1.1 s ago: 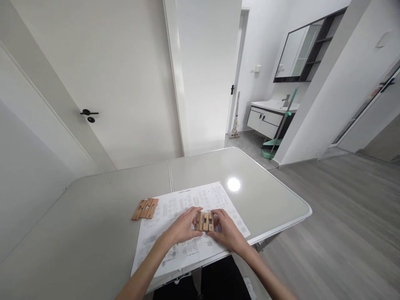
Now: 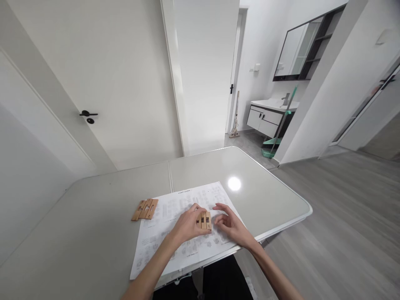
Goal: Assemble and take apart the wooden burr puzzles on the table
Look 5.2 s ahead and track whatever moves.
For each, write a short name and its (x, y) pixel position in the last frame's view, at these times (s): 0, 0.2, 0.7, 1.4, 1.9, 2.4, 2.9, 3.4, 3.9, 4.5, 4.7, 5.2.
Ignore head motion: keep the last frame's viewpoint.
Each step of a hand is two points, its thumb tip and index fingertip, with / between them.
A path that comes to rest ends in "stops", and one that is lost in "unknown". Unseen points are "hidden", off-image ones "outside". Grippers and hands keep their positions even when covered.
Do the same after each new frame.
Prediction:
set of short light wooden puzzle pieces: (204, 221) (185, 211) (162, 204) (160, 209) stops
left hand: (211, 233)/(207, 215) (193, 220)/(190, 205) (167, 214)/(167, 201) (157, 223)/(155, 198) (155, 217)/(155, 200) (133, 235)/(126, 220) (135, 240)/(129, 226) (135, 239)/(129, 226) (134, 239)/(128, 227) (136, 238)/(131, 224) (144, 228)/(143, 217) (148, 226)/(150, 216)
right hand: (217, 223)/(215, 207) (217, 222)/(216, 207) (216, 221)/(213, 211) (215, 219)/(213, 213) (213, 220)/(211, 215) (212, 222)/(210, 221) (214, 220)/(212, 219) stops

